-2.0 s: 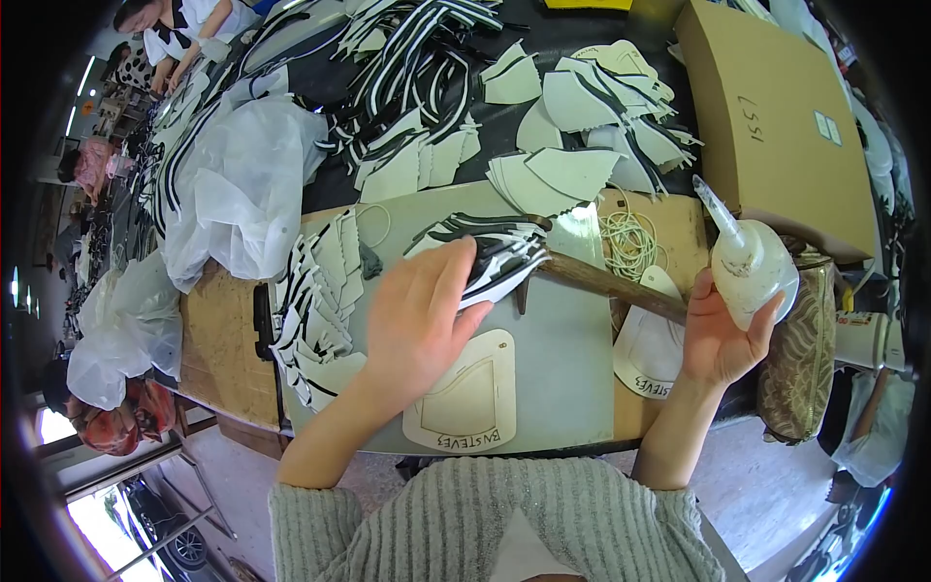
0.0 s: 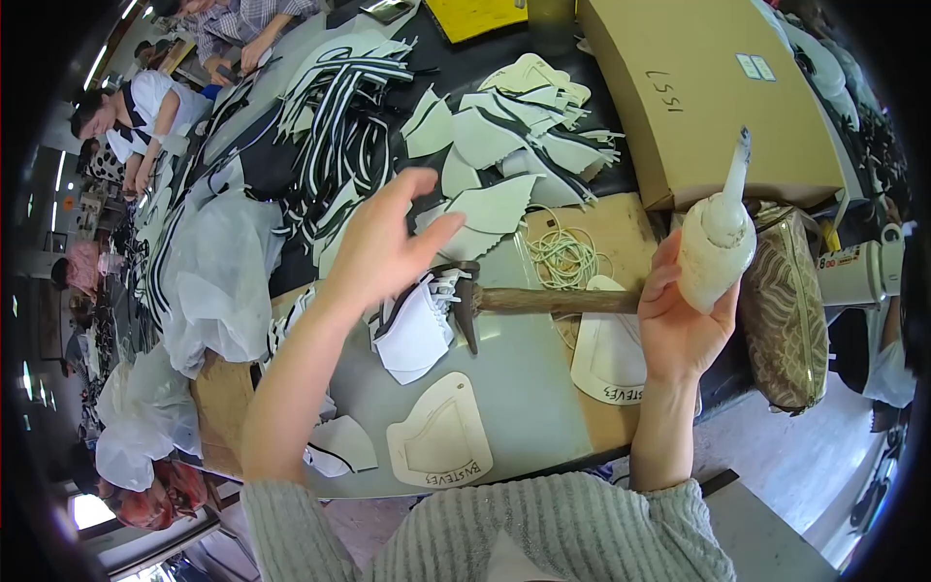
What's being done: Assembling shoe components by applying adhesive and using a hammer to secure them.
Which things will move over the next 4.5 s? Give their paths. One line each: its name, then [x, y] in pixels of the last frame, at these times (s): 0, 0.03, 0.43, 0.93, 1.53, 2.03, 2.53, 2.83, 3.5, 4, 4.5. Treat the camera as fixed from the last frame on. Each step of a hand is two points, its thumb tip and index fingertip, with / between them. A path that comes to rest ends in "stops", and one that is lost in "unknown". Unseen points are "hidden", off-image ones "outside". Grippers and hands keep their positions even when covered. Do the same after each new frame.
translucent glue squeeze bottle: [716, 249] [715, 249] [712, 256] [706, 253] [704, 245] [703, 249] [706, 253] [705, 250] [723, 254] [707, 249] [695, 250]
small stack of white and black shoe panels: [483, 215] [483, 215] [492, 207] [469, 223] [492, 212] [519, 210] [490, 233] stops
fanned bunch of black-trimmed white shoe panels: [554, 176] [554, 176] [554, 176] [554, 176] [554, 176] [554, 176] [554, 176] [564, 160] [632, 186] [651, 227] [611, 249]
left hand: [440, 244]/[424, 192] [444, 227]/[431, 179] [466, 233]/[473, 204] [426, 247]/[435, 235] [441, 236]/[439, 216] [455, 221]/[480, 191] [510, 194]/[530, 161] [517, 182]/[525, 159] [618, 214]/[632, 157] [626, 237]/[633, 223] [613, 202]/[609, 222]
right hand: [738, 269]/[713, 221] [739, 269]/[712, 221] [744, 275]/[708, 229] [740, 271]/[705, 225] [740, 266]/[706, 222] [744, 271]/[706, 227] [747, 274]/[710, 232] [747, 271]/[710, 231] [744, 273]/[687, 214] [730, 270]/[673, 223] [717, 262]/[663, 221]

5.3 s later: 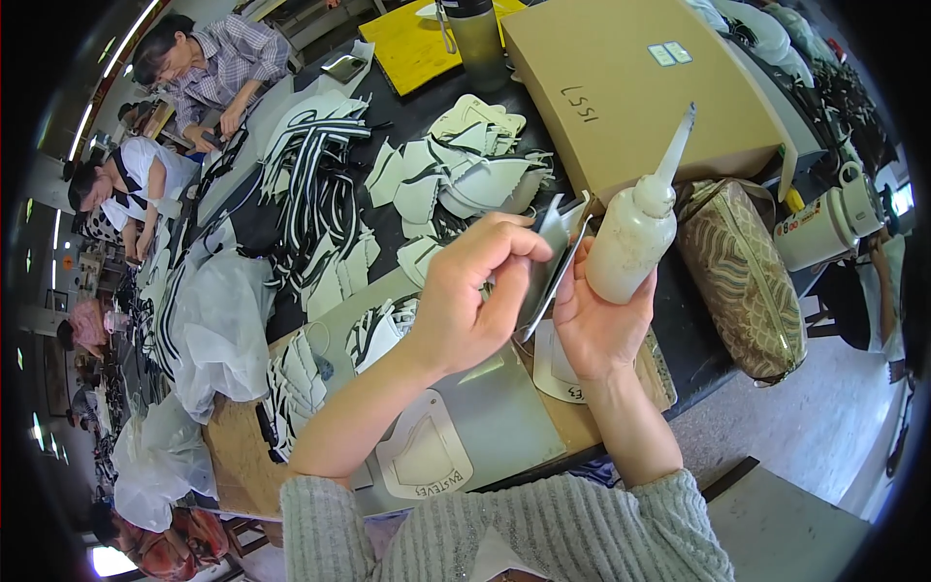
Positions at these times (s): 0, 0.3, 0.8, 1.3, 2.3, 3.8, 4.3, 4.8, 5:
translucent glue squeeze bottle: [633, 243] [638, 241] [643, 243] [634, 241] [598, 238] [519, 405] [488, 442] [495, 436] [489, 454]
fanned bunch of black-trimmed white shoe panels: [551, 259] [530, 233] [505, 260] [517, 238] [476, 271] [303, 349] [300, 344] [308, 338] [299, 338]
left hand: [531, 271]/[532, 234] [536, 275]/[494, 192] [501, 282]/[475, 227] [499, 264]/[477, 247] [479, 288]/[472, 255] [330, 355]/[304, 327] [327, 350]/[307, 326] [332, 344]/[318, 321] [327, 347]/[309, 320]
right hand: [662, 255]/[597, 237] [667, 255]/[605, 235] [667, 257]/[604, 215] [662, 262]/[596, 225] [635, 243]/[565, 214] [515, 450]/[551, 399] [478, 457]/[550, 450] [481, 466]/[543, 448] [518, 565]/[569, 465]

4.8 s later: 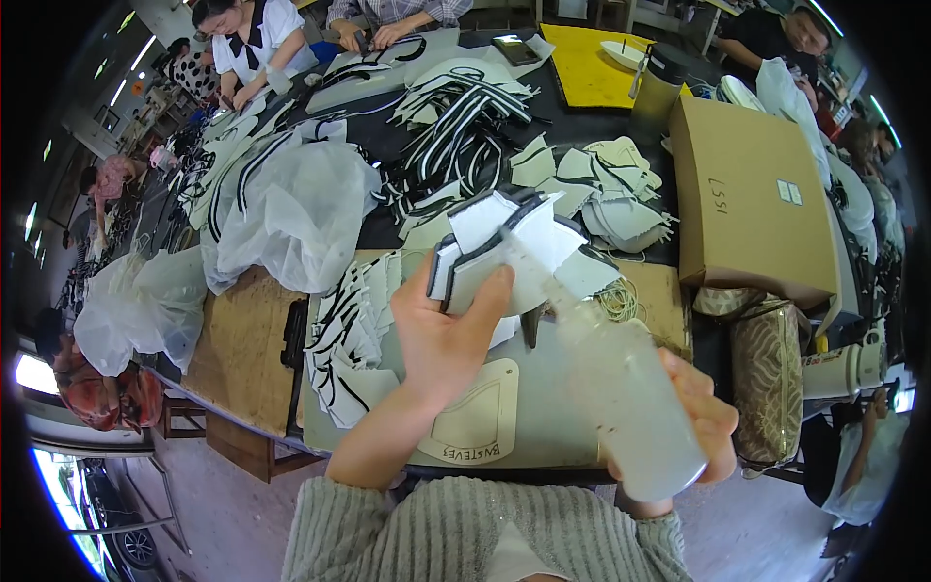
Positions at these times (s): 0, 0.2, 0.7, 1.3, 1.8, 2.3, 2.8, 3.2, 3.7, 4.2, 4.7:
translucent glue squeeze bottle: [630, 402] [615, 417] [652, 400] [644, 387] [624, 404] [622, 405] [715, 367] [748, 344] [743, 352] [728, 336] [620, 205]
fanned bunch of black-trimmed white shoe panels: [498, 253] [494, 248] [490, 261] [490, 263] [486, 258] [483, 257] [451, 253] [428, 218] [611, 211] [607, 219] [607, 219]
left hand: [502, 271]/[493, 245] [499, 271]/[491, 239] [493, 285]/[483, 247] [491, 288]/[482, 250] [488, 282]/[478, 247] [483, 281]/[473, 246] [441, 277]/[423, 239] [414, 236]/[405, 205] [604, 214]/[595, 185] [658, 332]/[686, 246] [639, 256]/[628, 180]
right hand: [602, 427]/[667, 420] [601, 528]/[676, 440] [611, 413]/[700, 390] [657, 412]/[680, 385] [594, 494]/[695, 414] [598, 470]/[673, 401] [711, 422]/[744, 372] [757, 369]/[758, 334] [754, 373]/[752, 339] [733, 353]/[708, 314] [694, 322]/[650, 287]

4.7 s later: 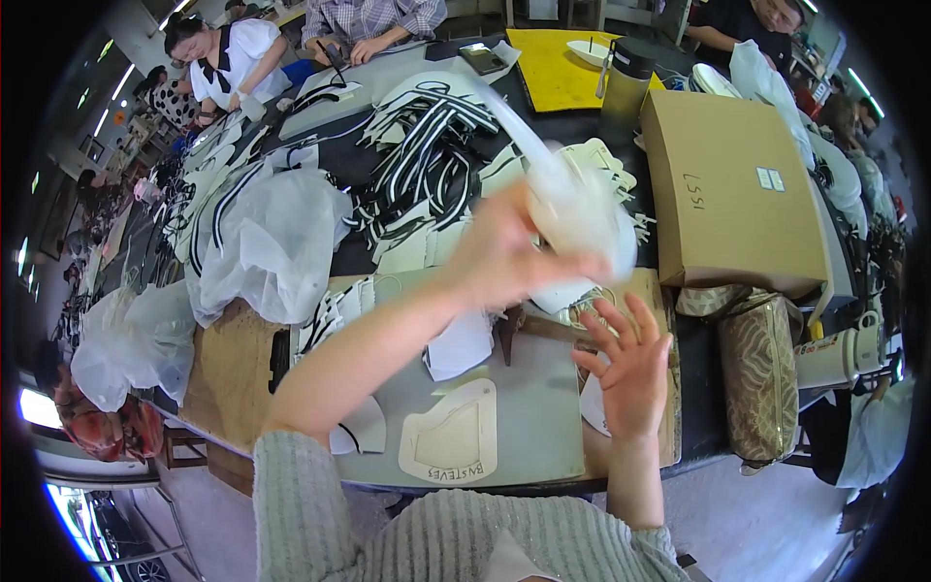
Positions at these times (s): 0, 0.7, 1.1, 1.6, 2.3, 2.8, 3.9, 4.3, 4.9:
translucent glue squeeze bottle: [580, 218] [534, 124] stops
wooden-handled hammer: [557, 332] [557, 332] [557, 332] [557, 332] [557, 332] [557, 332] [573, 332] [560, 311] [571, 355]
single white shoe piece with black edge: hidden hidden hidden hidden hidden [462, 338] [438, 359] [470, 375] [468, 356]
small blue-gray nozzle cover: hidden hidden [393, 314] [532, 51] [527, 72] hidden hidden hidden hidden
left hand: [602, 273]/[587, 190] [526, 156]/[515, 128] [385, 323]/[389, 315] [530, 47]/[531, 43] [538, 66]/[544, 15] [453, 363]/[443, 331] [425, 377]/[396, 324] [467, 384]/[448, 345] [434, 356]/[440, 343]
right hand: [673, 330]/[625, 296] [702, 344]/[668, 305] [674, 326]/[644, 296] [660, 349]/[637, 316] [676, 348]/[643, 314] [582, 351]/[584, 320] [582, 354]/[583, 334] [496, 352]/[496, 342] [559, 364]/[568, 346]

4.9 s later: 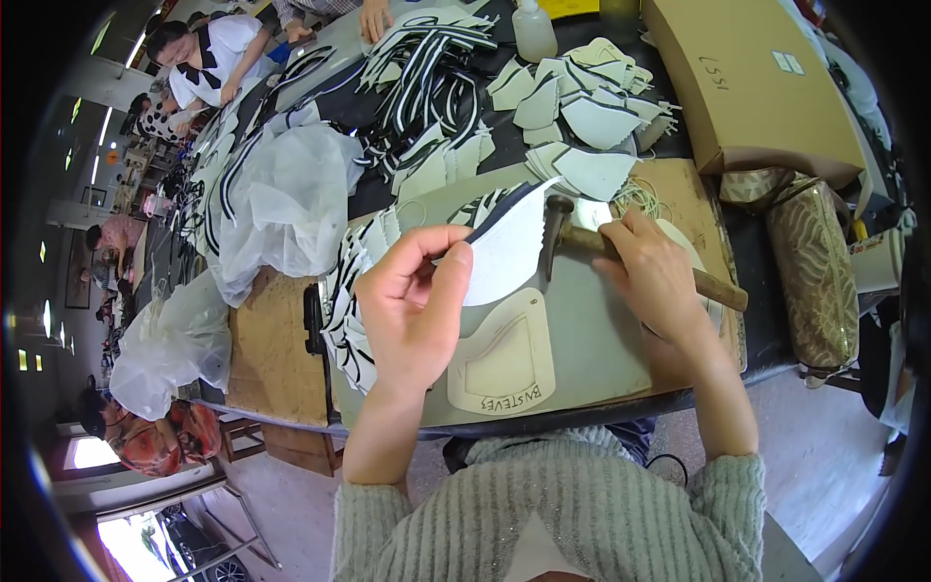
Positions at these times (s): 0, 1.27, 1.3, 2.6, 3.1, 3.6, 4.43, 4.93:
translucent glue squeeze bottle: [534, 32] [534, 38] [532, 38] [559, 277] [687, 233] [692, 182] [683, 179] [678, 200]
single white shoe piece with black edge: [503, 247] [499, 212] [499, 212] [499, 212] [499, 212] [505, 222] [451, 213] [473, 212]
small blue-gray nozzle cover: hidden outside outside [432, 285] [432, 285] hidden hidden hidden
left hand: [465, 250]/[469, 235] [472, 217]/[453, 165] [467, 218]/[451, 164] [592, 314]/[539, 208] [577, 291]/[518, 200] [494, 236]/[467, 222] [457, 240]/[451, 236] [480, 243]/[473, 236]
right hand: [606, 263]/[613, 241] [517, 40]/[537, 12] [517, 40]/[535, 13] [549, 315]/[543, 216] [741, 256]/[686, 206] [735, 182]/[706, 156] [735, 200]/[685, 139] [701, 237]/[667, 161]

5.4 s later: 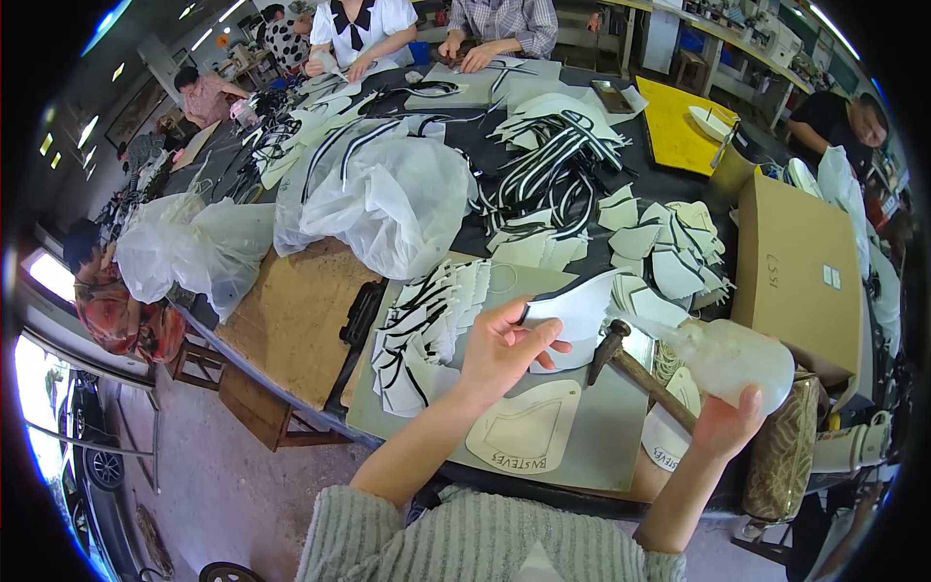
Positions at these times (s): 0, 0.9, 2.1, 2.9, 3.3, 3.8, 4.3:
translucent glue squeeze bottle: [735, 364] [793, 379] hidden [728, 332] [701, 319] [704, 316] [692, 295]
single white shoe piece with black edge: [572, 308] [538, 301] [561, 321] [567, 334] [530, 331] [526, 319] [526, 319]
left hand: [558, 327]/[561, 312] [540, 317]/[544, 298] [555, 344]/[565, 308] [555, 341]/[556, 311] [551, 335]/[534, 317] [500, 268]/[497, 255] [379, 97]/[381, 87]
right hand: [756, 391]/[765, 343] [818, 395]/[823, 301] unknown

